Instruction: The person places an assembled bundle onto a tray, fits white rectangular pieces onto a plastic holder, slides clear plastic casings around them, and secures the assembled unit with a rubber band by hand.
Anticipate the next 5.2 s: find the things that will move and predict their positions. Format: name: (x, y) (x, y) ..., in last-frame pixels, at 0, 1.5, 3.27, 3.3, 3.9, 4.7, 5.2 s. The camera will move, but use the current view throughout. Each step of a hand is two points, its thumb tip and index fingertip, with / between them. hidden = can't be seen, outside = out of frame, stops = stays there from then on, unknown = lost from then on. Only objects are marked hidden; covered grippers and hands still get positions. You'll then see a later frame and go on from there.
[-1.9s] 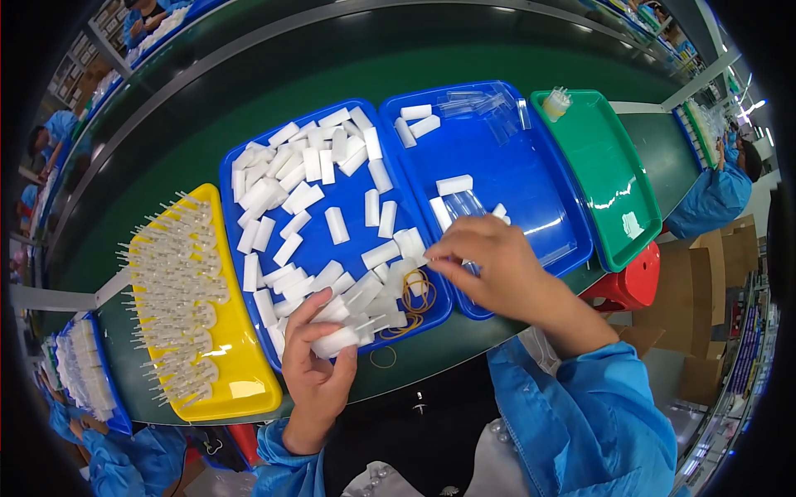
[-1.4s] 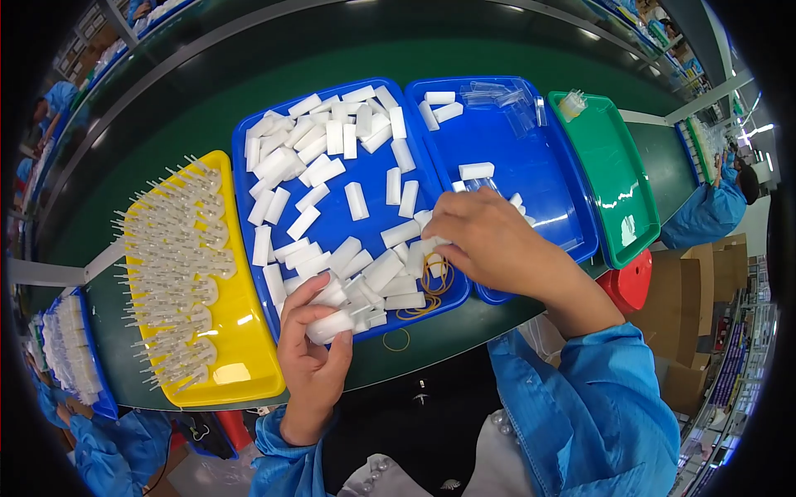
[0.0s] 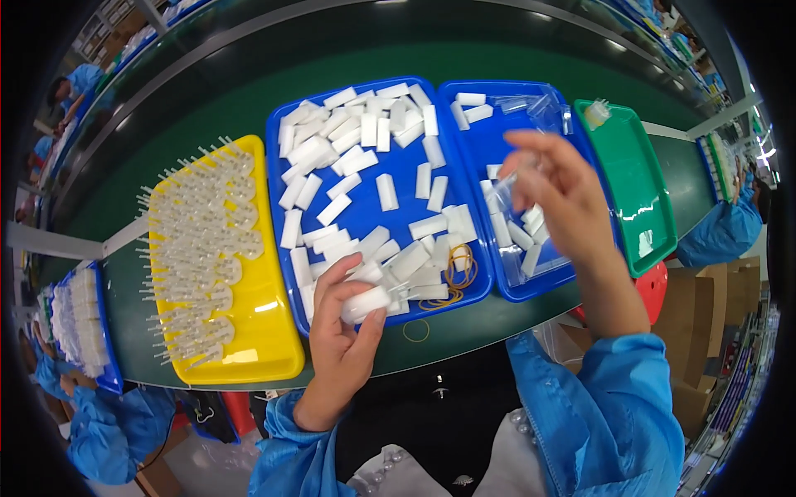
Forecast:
pronged plastic holder with white pieces: (371, 302) (378, 300) (394, 317) (394, 316) (381, 301) (388, 307) (382, 315)
clear plastic casing: (516, 178) (419, 280) hidden hidden hidden hidden hidden
clear plastic casing: hidden hidden hidden hidden (530, 137) (437, 269) (427, 281)
left hand: (381, 311)/(371, 292) (385, 302)/(380, 288) (411, 329)/(396, 301) (407, 328)/(394, 302) (395, 318)/(375, 285) (403, 319)/(386, 295) (409, 322)/(393, 299)
right hand: (515, 179)/(502, 147) (428, 283)/(415, 259) (442, 335)/(437, 316) (456, 310)/(454, 295) (536, 148)/(536, 134) (446, 274)/(426, 238) (438, 287)/(415, 256)

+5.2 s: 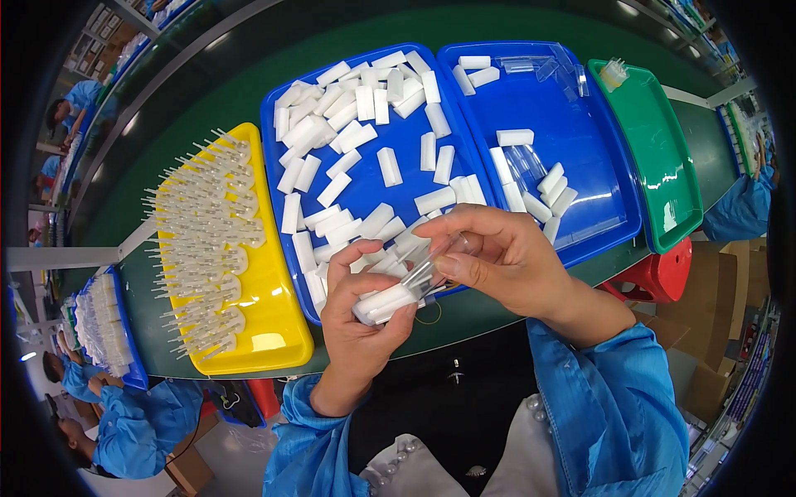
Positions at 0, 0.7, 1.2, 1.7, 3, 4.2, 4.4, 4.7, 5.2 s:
pronged plastic holder with white pieces: (387, 299) (390, 292) (386, 297) (391, 295) (396, 301) (404, 298) (398, 298) (398, 292) (404, 292)
clear plastic casing: (432, 263) (437, 263) (430, 267) (422, 275) (408, 324) hidden hidden hidden hidden
clear plastic casing: hidden hidden hidden hidden hidden (546, 72) (540, 85) (543, 97) (476, 249)
left hand: (417, 305)/(397, 282) (413, 301)/(399, 279) (401, 294)/(394, 281) (411, 298)/(400, 289) (455, 379)/(335, 265) (410, 310)/(404, 288) (404, 310)/(398, 287) (411, 302)/(402, 279) (416, 302)/(413, 279)
right hand: (442, 269)/(418, 235) (447, 266)/(431, 239) (443, 275)/(434, 246) (446, 268)/(436, 240) (429, 336)/(422, 308) (559, 76)/(545, 66) (553, 89)/(542, 79) (552, 111)/(542, 91) (480, 250)/(466, 201)

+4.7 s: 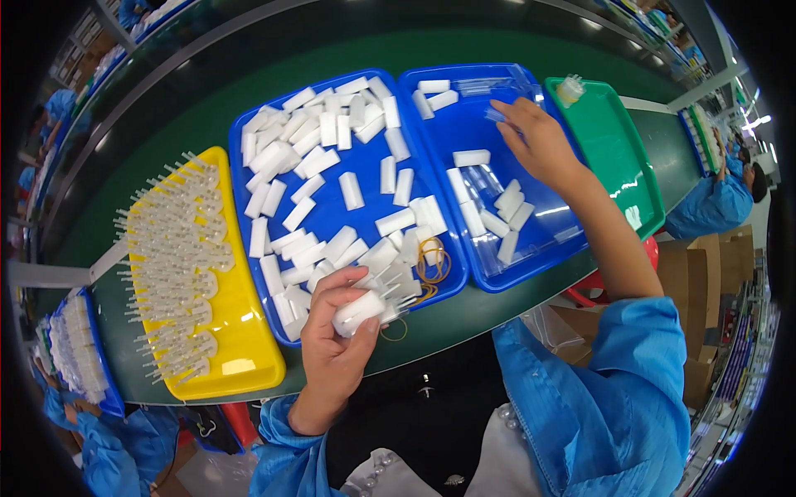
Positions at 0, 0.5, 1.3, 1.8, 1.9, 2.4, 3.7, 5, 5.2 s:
pronged plastic holder with white pieces: (363, 311) (368, 310) (366, 307) (362, 310) (362, 310) (363, 309) (379, 317) (365, 308) (371, 310)
clear plastic casing: (498, 117) (434, 266) (409, 279) (399, 285) (397, 287) (398, 287) (404, 327) hidden hidden
clear plastic casing: hidden (532, 131) (532, 131) (532, 131) (532, 131) (532, 131) (532, 131) (432, 260) (414, 269)
left hand: (376, 320)/(366, 299) (381, 320)/(376, 298) (382, 311)/(372, 296) (371, 308)/(366, 297) (370, 306)/(365, 296) (374, 309)/(367, 297) (387, 333)/(371, 303) (382, 316)/(373, 296) (389, 317)/(378, 296)
right hand: (506, 129)/(496, 111) (438, 266)/(423, 221) (413, 285)/(404, 263) (411, 287)/(397, 261) (413, 287)/(398, 262) (409, 289)/(399, 272) (421, 323)/(416, 304) (421, 268)/(412, 238) (407, 279)/(396, 250)

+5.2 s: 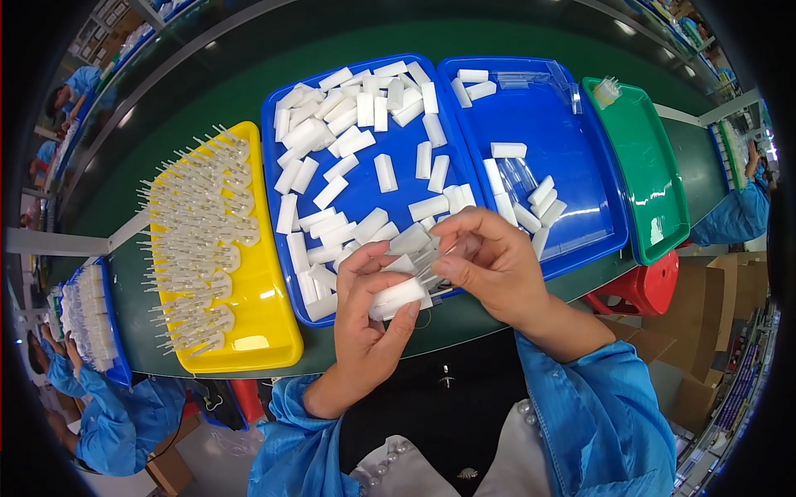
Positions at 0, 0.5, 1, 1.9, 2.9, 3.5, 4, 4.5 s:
clear plastic casing: (448, 256) (440, 264) (429, 269) (412, 292) (422, 318) hidden hidden hidden
clear plastic casing: hidden hidden hidden (508, 83) (508, 83) (514, 78) (525, 127) (468, 238)
left hand: (415, 304)/(406, 281) (409, 296)/(397, 277) (399, 292)/(395, 279) (428, 319)/(387, 269) (414, 323)/(411, 287) (406, 320)/(398, 299) (399, 302)/(394, 278) (408, 298)/(403, 275)
right hand: (439, 266)/(430, 236) (443, 273)/(432, 247) (437, 276)/(431, 251) (432, 291)/(426, 274) (436, 341)/(434, 327) (509, 85)/(511, 75) (518, 149)/(523, 131) (457, 262)/(451, 208)

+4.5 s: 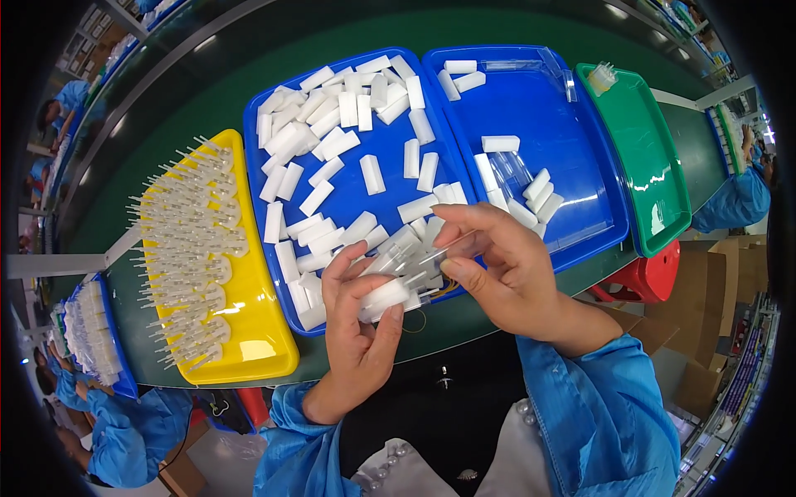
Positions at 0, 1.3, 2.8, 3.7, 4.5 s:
pronged plastic holder with white pieces: (388, 296) (382, 292) (375, 303) (406, 340) (382, 318)
clear plastic casing: (453, 251) (417, 275) (388, 306) hidden hidden
left hand: (400, 304)/(393, 282) (387, 293)/(383, 277) (389, 343)/(346, 267) (440, 388)/(428, 291) (423, 348)/(413, 315)
right hand: (447, 268)/(438, 212) (428, 281)/(418, 254) (426, 288)/(422, 270) (446, 375)/(431, 371) (459, 250)/(456, 244)

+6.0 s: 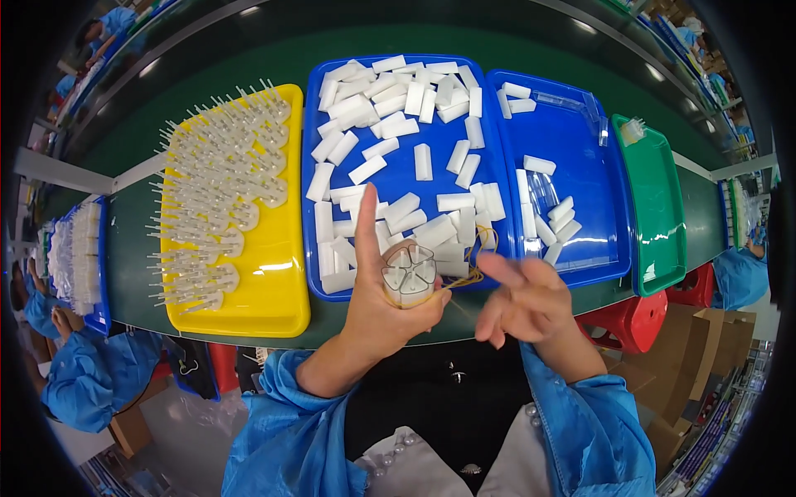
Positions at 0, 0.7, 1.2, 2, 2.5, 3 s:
pronged plastic holder with white pieces: (409, 275) (459, 299) (464, 284) (464, 292) stops
yellow rubber band: (417, 298) (447, 301) (460, 283) (470, 291) stops
left hand: (445, 296)/(371, 197) (467, 333)/(417, 221) (464, 303)/(411, 216) (462, 312)/(440, 238) (461, 314)/(439, 240) (464, 307)/(439, 230)
right hand: (538, 304)/(511, 272) (462, 318)/(463, 276) (476, 316)/(477, 271) (490, 311)/(492, 282) (485, 314)/(492, 289) (486, 308)/(486, 280)

